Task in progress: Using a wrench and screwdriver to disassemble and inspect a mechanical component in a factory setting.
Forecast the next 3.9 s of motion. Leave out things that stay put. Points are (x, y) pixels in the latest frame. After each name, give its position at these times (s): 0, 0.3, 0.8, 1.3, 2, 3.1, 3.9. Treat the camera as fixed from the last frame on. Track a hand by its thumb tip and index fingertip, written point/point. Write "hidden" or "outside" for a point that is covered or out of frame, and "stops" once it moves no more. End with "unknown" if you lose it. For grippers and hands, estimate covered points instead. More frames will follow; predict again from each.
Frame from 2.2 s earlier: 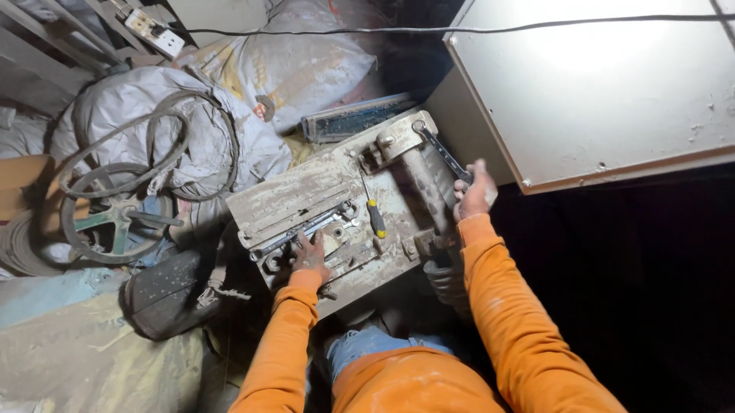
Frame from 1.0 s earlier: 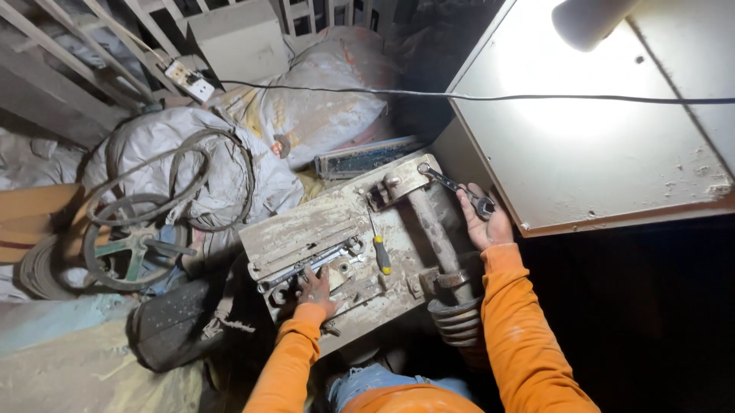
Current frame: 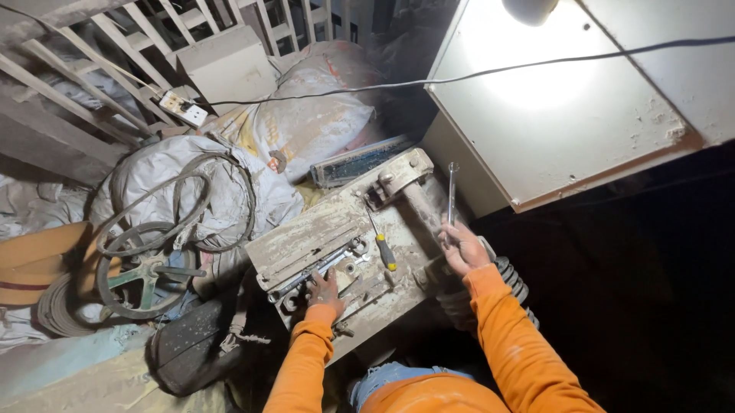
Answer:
metal ring wrench: (451, 204) (433, 193) (423, 195) (420, 202) (421, 190) (439, 189) (448, 167)
right hand: (451, 223)/(446, 217) (436, 209)/(433, 205) (425, 213)/(421, 212) (422, 221)/(415, 222) (424, 210)/(419, 217) (469, 196)/(453, 202) (487, 168)/(463, 157)

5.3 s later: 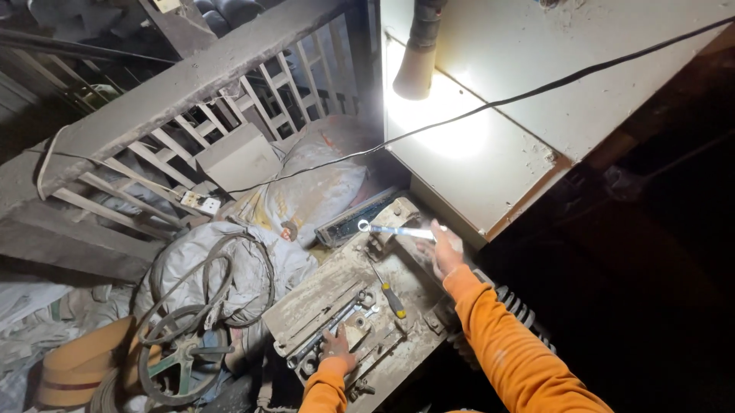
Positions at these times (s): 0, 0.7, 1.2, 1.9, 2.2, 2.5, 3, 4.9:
metal ring wrench: (404, 232) (440, 255) (413, 245) (422, 246) (427, 247) (422, 248) (435, 246) (430, 235)
yellow and grey screwdriver: (389, 294) (389, 294) (389, 294) (389, 294) (389, 294) (389, 294) (395, 300) (399, 311)
left hand: (356, 355)/(338, 323) (367, 361)/(355, 326) (370, 362)/(350, 339) (375, 368)/(346, 338) (375, 372)/(344, 342) (406, 330)/(392, 325) (416, 322)/(388, 308) (377, 322)/(382, 323)
right hand: (435, 226)/(428, 231) (448, 268)/(443, 274) (423, 260)/(421, 266) (432, 264)/(433, 266) (441, 262)/(442, 263) (437, 260)/(441, 262) (448, 259)/(450, 267) (466, 233)/(438, 246)

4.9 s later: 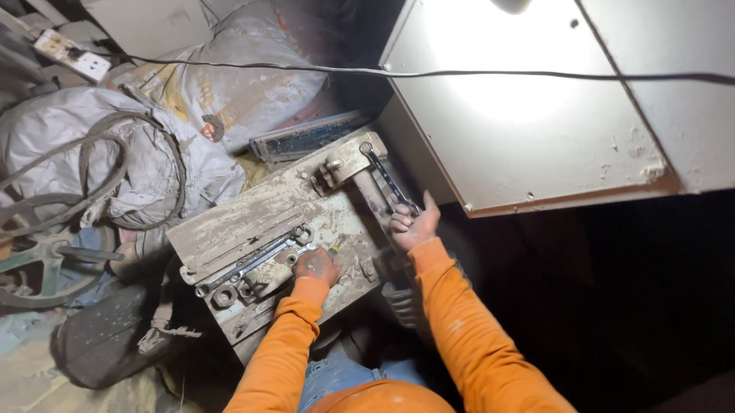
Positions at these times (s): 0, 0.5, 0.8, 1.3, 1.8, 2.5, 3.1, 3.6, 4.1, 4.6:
metal ring wrench: (388, 180) (401, 163) (389, 165) (392, 167) (409, 166) (386, 177) (370, 182) (384, 182) (386, 179) (387, 169)
yellow and grey screwdriver: (333, 249) (330, 253) (329, 265) (283, 349) (255, 374) (267, 375) (264, 380) (262, 390) (249, 389) (253, 393)
left hand: (306, 254)/(311, 256) (310, 258)/(312, 258) (319, 266)/(319, 272) (286, 348)/(275, 343) (251, 374)/(249, 376) (257, 384)/(253, 383) (259, 387)/(253, 386) (258, 396)/(254, 389) (254, 394)/(249, 385) (257, 394)/(255, 387)
right hand: (427, 188)/(394, 195) (433, 164)/(412, 152) (409, 171)/(385, 172) (410, 170)/(390, 172) (422, 172)/(410, 171) (383, 188)/(381, 196) (369, 192)/(365, 206) (391, 195)/(394, 191) (391, 184)/(399, 184) (393, 170)/(410, 178)

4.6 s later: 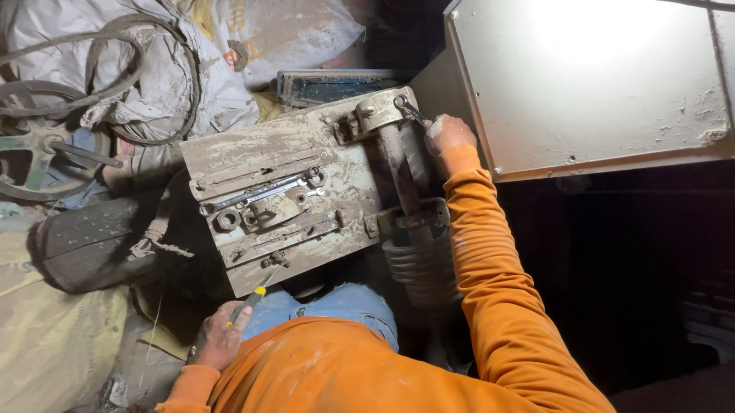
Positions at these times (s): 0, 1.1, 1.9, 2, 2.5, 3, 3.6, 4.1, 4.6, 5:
metal ring wrench: (420, 118) (414, 128) (425, 124) (425, 125) (407, 121) (433, 116) (431, 110) (421, 118) (426, 131) (408, 134)
yellow and grey screwdriver: (255, 296) (252, 298) (255, 298) (256, 299) (268, 285) (269, 280) (265, 286) (269, 287) (262, 290) (271, 293)
left hand: (248, 307)/(244, 304) (243, 313)/(239, 308) (247, 311)/(243, 306) (247, 311)/(243, 305) (259, 304)/(254, 297) (260, 293)/(253, 286) (256, 299)/(250, 292) stops
right hand: (427, 120)/(439, 133) (421, 138)/(424, 128) (436, 129)/(437, 128) (435, 130)/(436, 130) (410, 141)/(409, 150) (439, 118)/(447, 114) (444, 120)/(447, 120) (428, 117)/(441, 131) (429, 132)/(438, 146) (409, 143)/(406, 153)

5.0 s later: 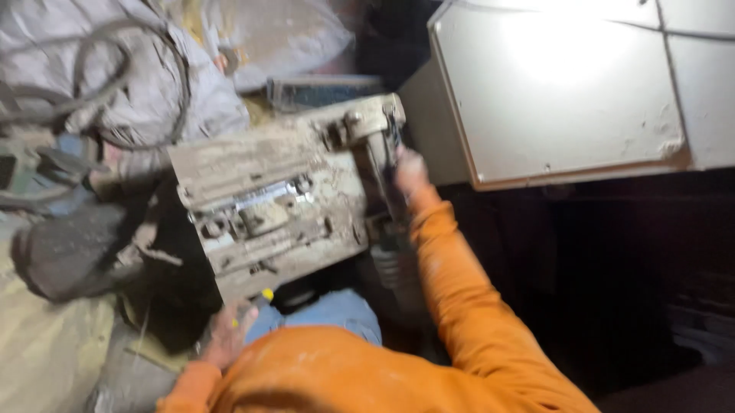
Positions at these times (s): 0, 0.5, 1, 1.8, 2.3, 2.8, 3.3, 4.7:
metal ring wrench: (395, 140) (379, 137) (412, 135) (412, 124) (399, 135) (385, 145) (399, 143) (394, 138)
yellow and grey screwdriver: (263, 299) (263, 296) (263, 292) (258, 291) (274, 287) (277, 284) (251, 284) (256, 298)
left hand: (251, 309)/(245, 304) (255, 308)/(248, 301) (257, 307)/(249, 298) (249, 302)/(244, 299) (264, 299)/(258, 294) (269, 297)/(264, 289) (240, 297)/(237, 292) (244, 305)/(240, 305)
right hand: (397, 149)/(394, 159) (375, 151)/(370, 162) (412, 142)/(416, 139) (426, 131)/(427, 134) (401, 146)/(408, 155) (387, 157)/(387, 160) (401, 150)/(405, 148) (396, 145)/(401, 157)

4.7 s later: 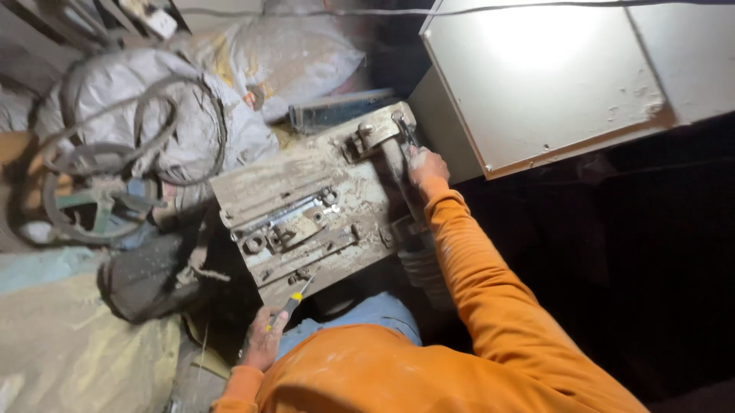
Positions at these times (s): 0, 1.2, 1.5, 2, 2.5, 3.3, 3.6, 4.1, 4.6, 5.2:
metal ring wrench: (409, 139) (413, 130) (408, 126) (417, 128) (411, 125) (402, 129) (409, 127) (407, 125) (410, 127) (382, 154)
yellow and grey screwdriver: (293, 302) (277, 297) (277, 299) (276, 301) (281, 302) (285, 312) (279, 313) (279, 310) (282, 317) (274, 306)
left hand: (282, 309)/(279, 309) (267, 308)/(265, 307) (268, 311)/(266, 311) (266, 312)/(264, 312) (271, 315)/(268, 315) (276, 322)/(271, 320) (270, 323)/(266, 321) (270, 321)/(266, 321) (271, 325)/(268, 322) (264, 320)/(262, 318)
right hand: (412, 146)/(418, 156) (416, 129)/(424, 138) (411, 124)/(420, 131) (428, 132)/(433, 139) (408, 115)/(421, 127) (416, 129)/(418, 132) (414, 122)/(421, 129) (407, 118)/(420, 127) (407, 129)/(420, 138) (390, 166)/(396, 167)

